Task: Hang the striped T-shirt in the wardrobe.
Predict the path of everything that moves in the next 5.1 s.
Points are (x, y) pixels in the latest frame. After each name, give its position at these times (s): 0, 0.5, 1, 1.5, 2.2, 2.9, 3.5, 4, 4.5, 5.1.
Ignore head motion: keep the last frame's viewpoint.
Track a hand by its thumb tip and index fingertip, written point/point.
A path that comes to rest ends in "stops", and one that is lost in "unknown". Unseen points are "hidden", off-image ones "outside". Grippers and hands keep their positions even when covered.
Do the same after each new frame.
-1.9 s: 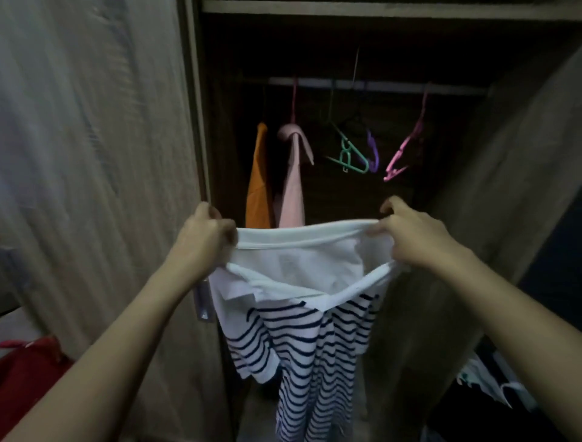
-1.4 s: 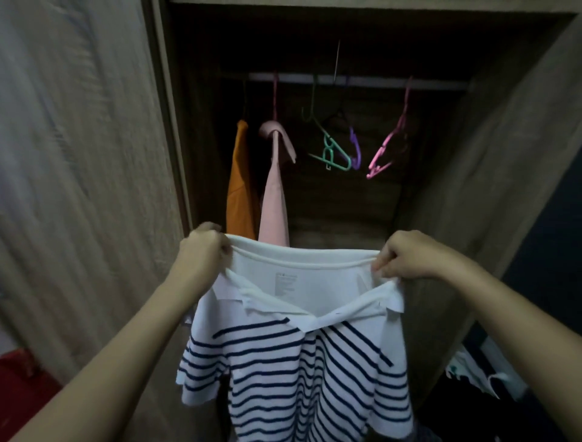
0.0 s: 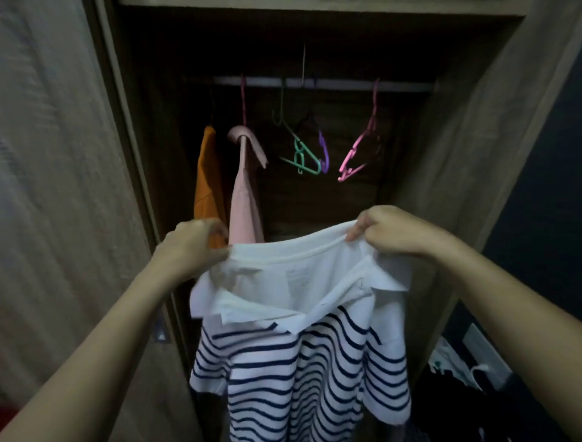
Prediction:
white and navy striped shirt: (300, 346) (368, 308) (359, 275) (334, 323) (310, 355) (309, 416) (325, 433) (272, 428) outside outside
green plastic hanger: (298, 149) (298, 149) (295, 142) (275, 207) (187, 328) (201, 329) (263, 310) (285, 320) (253, 302) (199, 281)
left hand: (237, 243)/(232, 232) (299, 136)/(296, 154) (304, 133)/(296, 123) (277, 189)/(279, 204) (150, 330)/(166, 310) (179, 350)/(173, 323) (180, 380)/(192, 365) (128, 350)/(139, 341) (167, 354)/(169, 324) (87, 305)/(115, 287)
right hand: (367, 232)/(343, 238) (361, 220)/(350, 227) (373, 215)/(357, 217) (349, 234)/(331, 230) (326, 253)/(310, 245) (231, 265)/(267, 275) (308, 259)/(332, 269) (328, 285)/(350, 293) (305, 284)/(311, 287) (326, 270)/(320, 264)

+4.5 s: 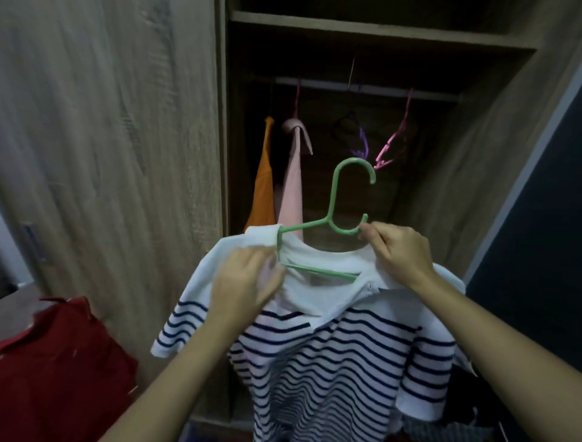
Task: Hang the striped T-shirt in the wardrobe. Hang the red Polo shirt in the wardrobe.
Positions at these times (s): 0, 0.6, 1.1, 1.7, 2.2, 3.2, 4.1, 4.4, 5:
white and navy striped shirt: (323, 351) (297, 334) (296, 317) (297, 322) (313, 287) (323, 193) (328, 194) stops
green plastic hanger: (326, 237) (305, 211) (304, 190) (321, 190) (342, 177) (328, 104) (329, 109) stops
left hand: (276, 258)/(270, 246) (237, 218)/(240, 215) (238, 211)/(220, 212) (263, 223)/(255, 220) (327, 201)/(314, 198) (340, 134)/(340, 114) (242, 195)/(228, 176) (77, 315)/(56, 303) outside
right hand: (367, 223)/(362, 235) (386, 212)/(374, 216) (394, 202)/(391, 211) (387, 198)/(397, 176) (333, 172)/(329, 179) (325, 112)/(321, 118) (253, 161)/(245, 149) (143, 261)/(139, 255) (49, 282)/(61, 313)

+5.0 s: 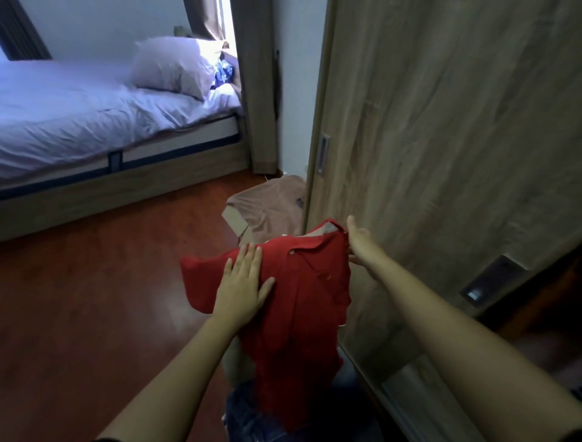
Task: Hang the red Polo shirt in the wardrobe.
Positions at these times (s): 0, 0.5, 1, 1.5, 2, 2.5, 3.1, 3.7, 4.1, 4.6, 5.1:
red polo shirt with white trim: (286, 310) (290, 307) (310, 292) (356, 307) (442, 338) (500, 412) outside outside outside outside outside
left hand: (272, 279)/(255, 258) (274, 276)/(258, 247) (325, 196)/(318, 190) (454, 160)/(438, 159) (403, 216)/(420, 205) (535, 250)/(546, 258) outside unknown
right hand: (344, 210)/(336, 240) (328, 224)/(321, 220) (352, 146)/(342, 132) (565, 149)/(568, 120) outside outside unknown

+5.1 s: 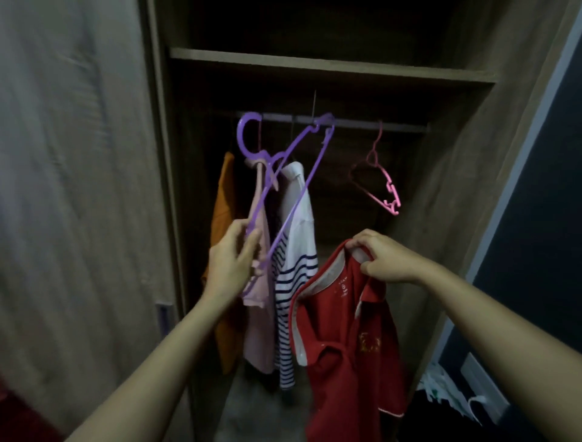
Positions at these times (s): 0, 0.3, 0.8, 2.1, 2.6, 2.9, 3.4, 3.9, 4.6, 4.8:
red polo shirt with white trim: (346, 351) (309, 365) (297, 386) (280, 420) outside (229, 439) (208, 425) (214, 413) (227, 441) (234, 396)
purple plastic hanger: (282, 196) (239, 252) (206, 321) (264, 316) (270, 298) (241, 283) (215, 264) (252, 255) (259, 271) (290, 248)
left hand: (249, 233)/(253, 234) (163, 289)/(173, 282) (125, 344)/(140, 331) (156, 330)/(172, 308) (196, 321)/(193, 279) (152, 296)/(148, 296) (122, 279)/(133, 277) (116, 259)/(98, 280) (184, 305)/(206, 288) (250, 279)/(253, 273)
right hand: (360, 258)/(344, 246) (354, 256)/(341, 241) (330, 277)/(311, 251) (284, 295)/(313, 297) (289, 280)/(296, 272) (308, 278)/(311, 261) (355, 277)/(352, 270) (342, 261)/(345, 272) (345, 259)/(347, 271) (351, 238)/(351, 236)

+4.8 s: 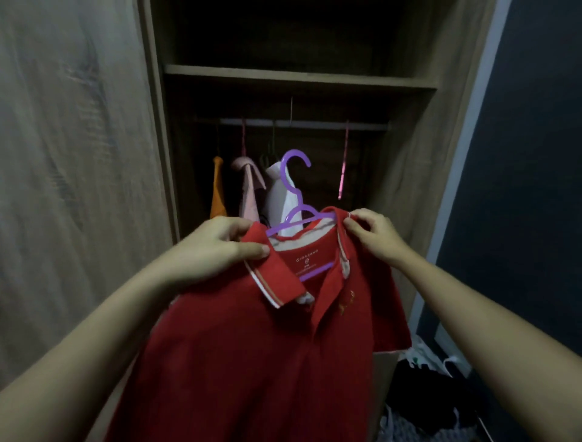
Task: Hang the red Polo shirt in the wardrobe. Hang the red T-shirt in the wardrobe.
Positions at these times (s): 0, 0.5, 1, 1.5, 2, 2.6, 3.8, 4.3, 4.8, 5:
red polo shirt with white trim: (268, 346) (333, 271) (328, 221) (323, 219) (326, 214) stops
purple plastic hanger: (300, 226) (322, 201) (319, 146) (307, 143) (307, 135) stops
plain red T-shirt: outside outside outside outside outside outside outside outside (90, 302) (194, 281)
bright pink plastic hanger: (343, 173) (343, 173) (358, 168) (357, 166) (357, 175) hidden hidden hidden (354, 174) (354, 174)
left hand: (275, 250)/(273, 248) (324, 222)/(319, 228) (325, 158)/(321, 166) (317, 158)/(306, 161) (333, 212)/(319, 192) (219, 288)/(202, 274) outside outside (191, 300)/(181, 307) (204, 295)/(204, 290)
right hand: (341, 219)/(340, 218) (338, 177)/(354, 172) (365, 177)/(366, 169) (368, 179)/(371, 170) (364, 195)/(370, 184) (244, 262)/(240, 251) (13, 412)/outside (50, 325)/(16, 314) (219, 243)/(207, 241) (277, 236)/(262, 237)

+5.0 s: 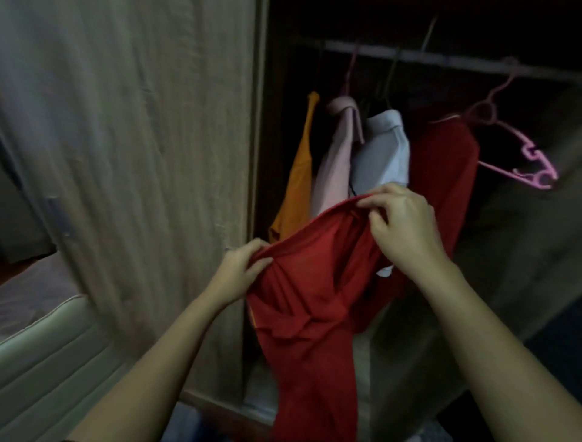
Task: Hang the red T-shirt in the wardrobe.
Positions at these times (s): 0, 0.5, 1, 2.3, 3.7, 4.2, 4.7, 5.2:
plain red T-shirt: (314, 314) (374, 323) (393, 337) outside (461, 347) (397, 406) outside outside
bright pink plastic hanger: (500, 146) (500, 146) (500, 146) (507, 136) (357, 253) (351, 303) (324, 285) (375, 298)
left hand: (274, 257)/(274, 250) (290, 248)/(302, 240) (315, 235)/(341, 233) (538, 141)/(532, 152) (325, 243)/(325, 250) (306, 315)/(314, 319) (277, 348)/(288, 327) (242, 330)/(251, 316)
right hand: (381, 211)/(358, 207) (457, 265)/(435, 247) (493, 296)/(462, 274) outside/(539, 239) (497, 273)/(483, 244) (390, 296)/(373, 256) (356, 265)/(374, 262) (418, 298)/(417, 278)

